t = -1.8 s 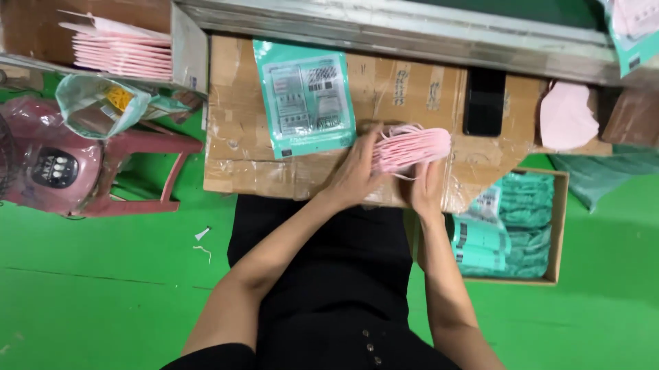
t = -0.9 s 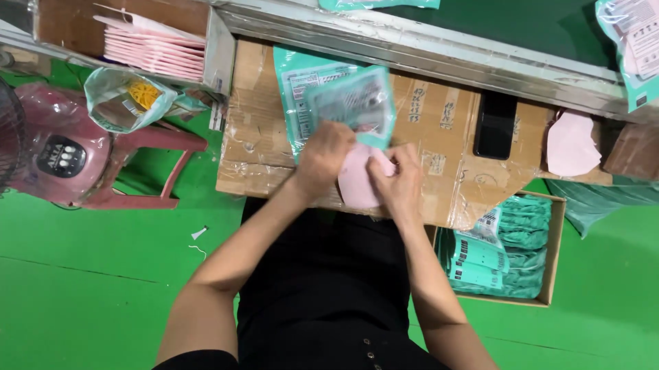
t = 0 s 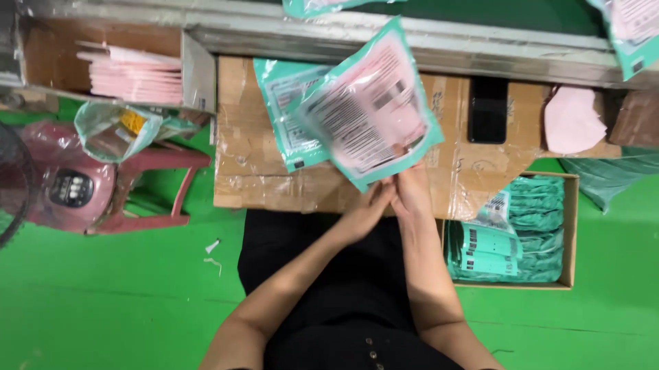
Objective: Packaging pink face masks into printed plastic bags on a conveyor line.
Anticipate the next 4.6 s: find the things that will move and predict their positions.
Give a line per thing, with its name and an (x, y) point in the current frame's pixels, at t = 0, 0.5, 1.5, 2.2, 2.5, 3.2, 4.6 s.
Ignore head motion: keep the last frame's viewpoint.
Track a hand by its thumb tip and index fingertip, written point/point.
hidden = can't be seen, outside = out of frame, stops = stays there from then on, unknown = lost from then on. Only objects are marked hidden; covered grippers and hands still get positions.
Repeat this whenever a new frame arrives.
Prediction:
stack of pink face masks: (379, 103) (396, 178) (405, 163) outside stops
teal printed plastic bag: (369, 106) (392, 165) (418, 150) outside stops
teal printed plastic bag: (290, 108) (290, 108) (290, 108) (290, 108) (312, 104) (315, 97) (292, 107)
stack of teal printed plastic bags: (288, 111) (288, 111) (288, 111) (288, 111) (311, 106) (316, 99) (289, 112)
left hand: (391, 194)/(393, 180) (355, 156)/(357, 144) (364, 155)/(345, 107) (295, 142)/(267, 117) (300, 143)/(273, 117) (299, 126)/(268, 101) (288, 127)/(267, 107)
right hand: (395, 152)/(391, 151) (424, 159)/(436, 141) (455, 136)/(459, 118) (368, 136)/(378, 118) (358, 141)/(364, 120) (349, 134)/(363, 105) (344, 137)/(354, 105)

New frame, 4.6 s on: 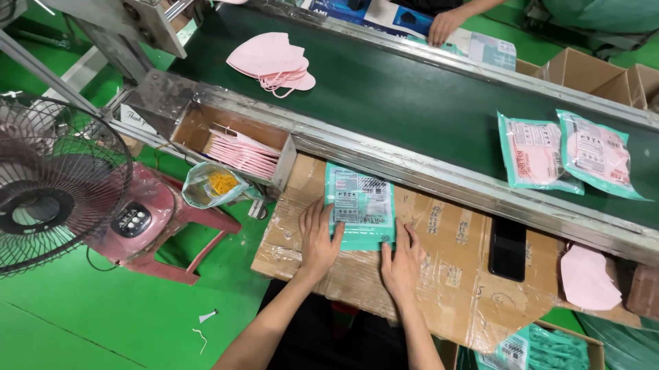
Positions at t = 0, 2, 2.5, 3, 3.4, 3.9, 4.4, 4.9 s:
stack of pink face masks: (270, 62) (270, 62) (438, 191) (443, 274) (435, 270) (382, 244) (389, 262) (407, 253)
teal printed plastic bag: (360, 206) (370, 203) (370, 203) (370, 203) (370, 203) (361, 194) (379, 199) (409, 206)
stack of teal printed plastic bags: (360, 208) (371, 199) stops
left hand: (341, 223)/(330, 203) (355, 132)/(342, 97) (442, 221)/(457, 210) (428, 305)/(422, 236) (416, 277)/(415, 237) (360, 234)/(367, 224) (379, 238)/(385, 230) (393, 249)/(391, 238)
right hand: (385, 244)/(399, 220) (402, 242)/(414, 222) (460, 254)/(496, 234) (427, 291)/(475, 259) (443, 284)/(439, 274) (402, 241)/(404, 232) (399, 250)/(408, 249) (418, 252)/(426, 241)

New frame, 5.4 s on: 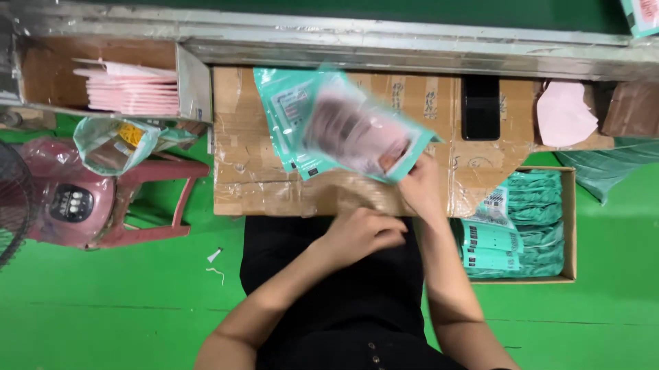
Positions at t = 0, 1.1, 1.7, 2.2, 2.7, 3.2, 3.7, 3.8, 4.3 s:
stack of pink face masks: (366, 136) (375, 194) (362, 186) (357, 191) (374, 199) (395, 178) hidden hidden hidden
teal printed plastic bag: (366, 128) (378, 191) (357, 179) (355, 184) (391, 187) (430, 170) hidden hidden hidden
teal bag filled with pink masks: hidden (504, 3) (504, 3) (504, 3) (504, 3) (504, 3) (504, 3) (504, 3) outside
left hand: (395, 218)/(401, 214) (353, 165)/(359, 160) (361, 171)/(359, 162) (360, 174)/(357, 167) (367, 179)/(366, 177) (366, 141)/(370, 144) (450, 55)/outside (461, 42)/outside (546, 83)/(584, 12)
right hand: (387, 160)/(389, 148) (408, 164)/(407, 162) (382, 178)/(386, 171) (374, 180)/(376, 172) (376, 187)/(379, 176) (432, 176)/(430, 169) outside (562, 56)/(617, 0) outside

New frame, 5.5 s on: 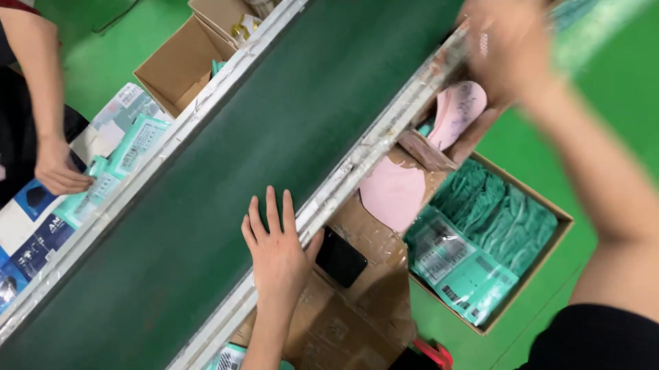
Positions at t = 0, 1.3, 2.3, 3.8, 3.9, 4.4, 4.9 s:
teal printed plastic bag: (235, 360) (235, 360) (235, 360) outside outside outside outside
left hand: (320, 231)/(284, 194) outside outside outside outside outside outside
right hand: (479, 30)/(477, 21) outside outside outside outside outside outside

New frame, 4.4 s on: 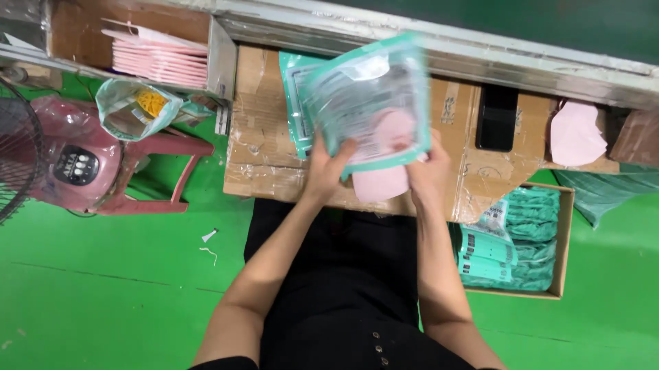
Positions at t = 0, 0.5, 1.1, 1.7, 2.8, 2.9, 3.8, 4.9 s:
stack of pink face masks: (385, 156) (387, 95) (387, 177) (384, 180) outside stops
teal printed plastic bag: (366, 106) (384, 101) (395, 170) (391, 174) outside stops
teal printed plastic bag: hidden (358, 128) (358, 128) (358, 128) (334, 128) (335, 119) (322, 77) (351, 85)
stack of teal printed plastic bags: (302, 101) (302, 101) (302, 101) (302, 101) (302, 101) (302, 101) (314, 80) (363, 88)
left hand: (354, 145)/(344, 121) (391, 166)/(392, 154) (385, 149)/(389, 134) (378, 154)/(376, 148) (317, 141)/(303, 113) (320, 153)/(302, 124) (318, 115)/(289, 85) (315, 114)/(300, 90)
right hand: (401, 141)/(409, 130) (403, 142)/(394, 133) (445, 156)/(464, 138) (426, 162)/(429, 162) (529, 130)/(519, 122) (421, 137)/(425, 128) (368, 103)/(375, 80) (373, 109)/(387, 81)

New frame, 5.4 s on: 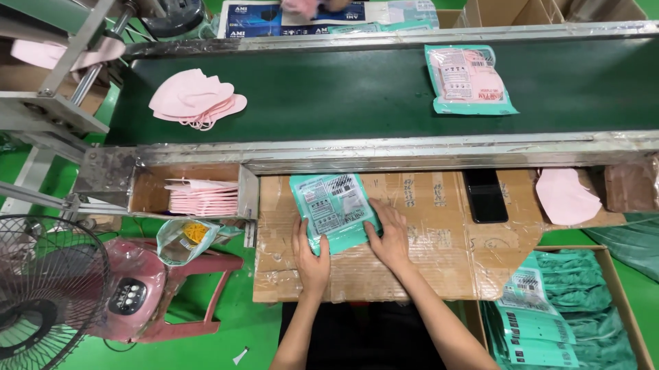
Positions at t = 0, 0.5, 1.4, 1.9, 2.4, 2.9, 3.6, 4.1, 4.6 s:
stack of pink face masks: (197, 100) (197, 100) (197, 100) (197, 100) (264, 105) (405, 245) (403, 248) (410, 240) (362, 258)
teal printed plastic bag: (335, 210) (334, 211) (329, 214) (322, 219) (315, 219) (315, 219) (315, 219) (312, 222) (318, 222)
stack of teal printed plastic bags: (334, 212) (333, 213) (328, 222) (316, 226) (299, 227) stops
left hand: (323, 236)/(306, 219) (324, 238)/(305, 220) (319, 239)/(301, 224) (311, 249)/(290, 230) (284, 110)/(273, 83) (393, 264)/(392, 217) (402, 278)/(378, 217) (364, 257)/(357, 235) (344, 252)/(344, 243)
right hand: (367, 224)/(372, 200) (367, 223)/(374, 201) (367, 220)/(371, 206) (370, 224)/(371, 209) (370, 224)/(371, 210) (401, 250)/(409, 226) (389, 264)/(434, 214) (430, 247)/(428, 241) (374, 248)/(371, 237)

